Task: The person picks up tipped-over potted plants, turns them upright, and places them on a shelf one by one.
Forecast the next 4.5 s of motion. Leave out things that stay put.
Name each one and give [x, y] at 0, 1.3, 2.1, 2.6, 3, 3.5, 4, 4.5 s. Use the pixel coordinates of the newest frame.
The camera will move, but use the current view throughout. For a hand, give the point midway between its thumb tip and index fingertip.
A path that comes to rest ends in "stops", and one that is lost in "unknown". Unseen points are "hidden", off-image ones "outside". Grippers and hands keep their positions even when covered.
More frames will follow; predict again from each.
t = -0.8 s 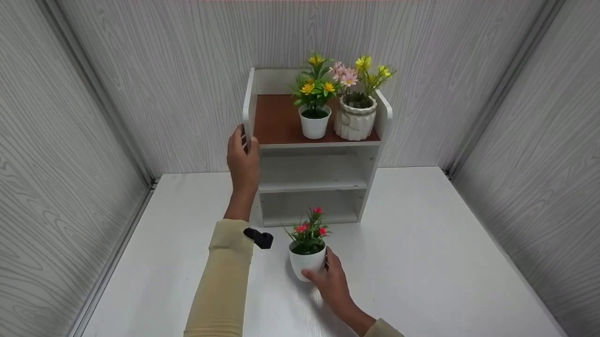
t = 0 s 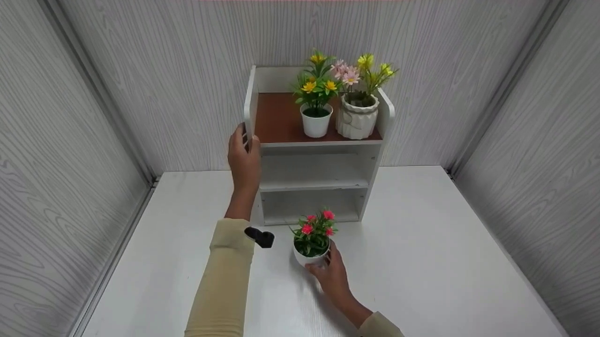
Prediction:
white pot with red flowers: [311, 248] [312, 250] [313, 248] [312, 237] [310, 215] [296, 177] [284, 149] [275, 129]
right hand: [313, 246] [313, 243] [313, 243] [314, 232] [313, 210] [301, 172] [290, 143] [280, 123]

